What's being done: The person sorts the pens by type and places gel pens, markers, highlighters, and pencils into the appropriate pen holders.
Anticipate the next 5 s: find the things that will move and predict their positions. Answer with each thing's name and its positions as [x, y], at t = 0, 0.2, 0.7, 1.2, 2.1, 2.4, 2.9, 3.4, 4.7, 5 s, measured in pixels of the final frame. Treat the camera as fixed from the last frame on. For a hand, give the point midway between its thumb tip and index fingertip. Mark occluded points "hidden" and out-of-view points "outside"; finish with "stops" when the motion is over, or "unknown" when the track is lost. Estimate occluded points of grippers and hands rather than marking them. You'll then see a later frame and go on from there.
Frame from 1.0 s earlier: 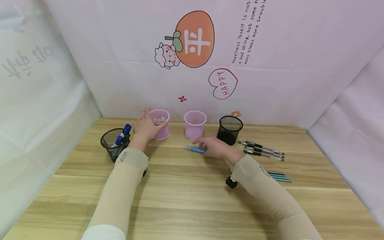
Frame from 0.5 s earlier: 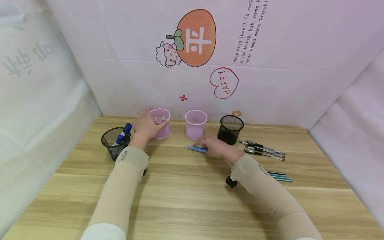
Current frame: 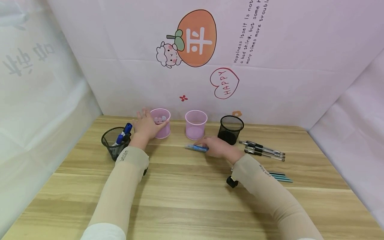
blue highlighter: [198, 148] [197, 145] [195, 134] [193, 124] [185, 111] [184, 108] [179, 106] [172, 108] [165, 119] [165, 119]
right hand: [205, 148] [203, 146] [202, 135] [201, 126] [190, 113] [188, 108] [182, 106] [174, 108] [179, 115] [180, 113]

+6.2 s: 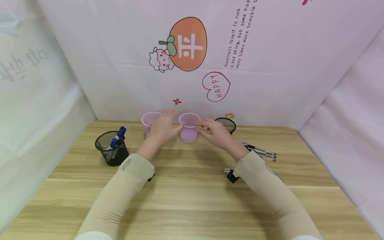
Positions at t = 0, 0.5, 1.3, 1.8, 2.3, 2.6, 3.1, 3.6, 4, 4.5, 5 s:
black-capped gel pen: [259, 149] [259, 149] [259, 149] [259, 149] [259, 149] [259, 149] [256, 147] [256, 146] [257, 143] [259, 140] [259, 134]
left hand: [184, 117] [191, 119] stops
right hand: [200, 129] [216, 132] [243, 131] [249, 133] [252, 138] [254, 142] [256, 144] [255, 145] [256, 142] [259, 138] [259, 133]

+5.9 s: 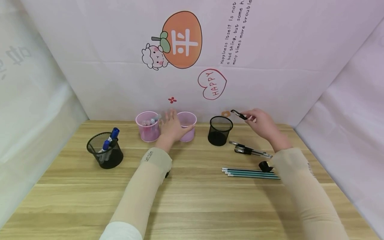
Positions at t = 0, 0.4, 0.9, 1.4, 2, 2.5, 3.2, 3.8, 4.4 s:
black-capped gel pen: [247, 119] [233, 111] [216, 103] [204, 103] [195, 113] [183, 123] stops
right hand: [247, 117] [234, 108] [219, 100] [208, 102] [199, 110] [199, 112] [199, 109] [210, 110] [224, 111]

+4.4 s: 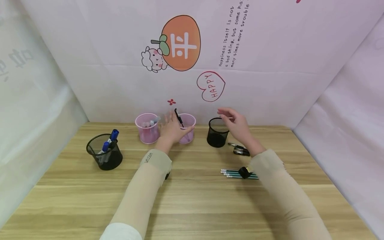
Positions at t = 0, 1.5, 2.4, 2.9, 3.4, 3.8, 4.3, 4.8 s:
black-capped gel pen: [245, 149] [245, 149] [245, 149] [246, 149] [247, 147] [248, 144] [250, 140] [251, 131]
right hand: [223, 112] [248, 138] [249, 146] [249, 146] [249, 146] [251, 144] [254, 139] [255, 131]

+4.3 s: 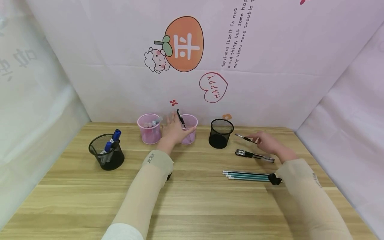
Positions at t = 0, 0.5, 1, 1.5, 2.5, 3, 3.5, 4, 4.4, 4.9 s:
black-capped gel pen: [253, 141] [253, 133] [251, 124] [238, 118] [208, 109] [200, 104] [193, 109] [186, 124] stops
right hand: [257, 140] [258, 132] [254, 122] [242, 117] [213, 109] [204, 104] [197, 108] [198, 113] [203, 110] [215, 107]

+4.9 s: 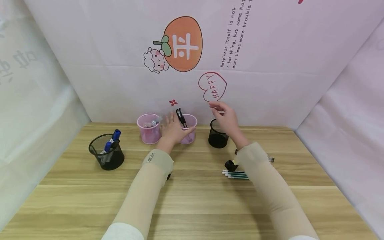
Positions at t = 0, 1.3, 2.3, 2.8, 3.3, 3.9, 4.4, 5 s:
black-capped gel pen: [255, 154] [255, 154] [255, 154] [255, 154] [255, 153] [255, 151] [257, 142] [254, 128]
right hand: [215, 106] [247, 127] [254, 147] [255, 150] [255, 151] [256, 149] [258, 142] [256, 127]

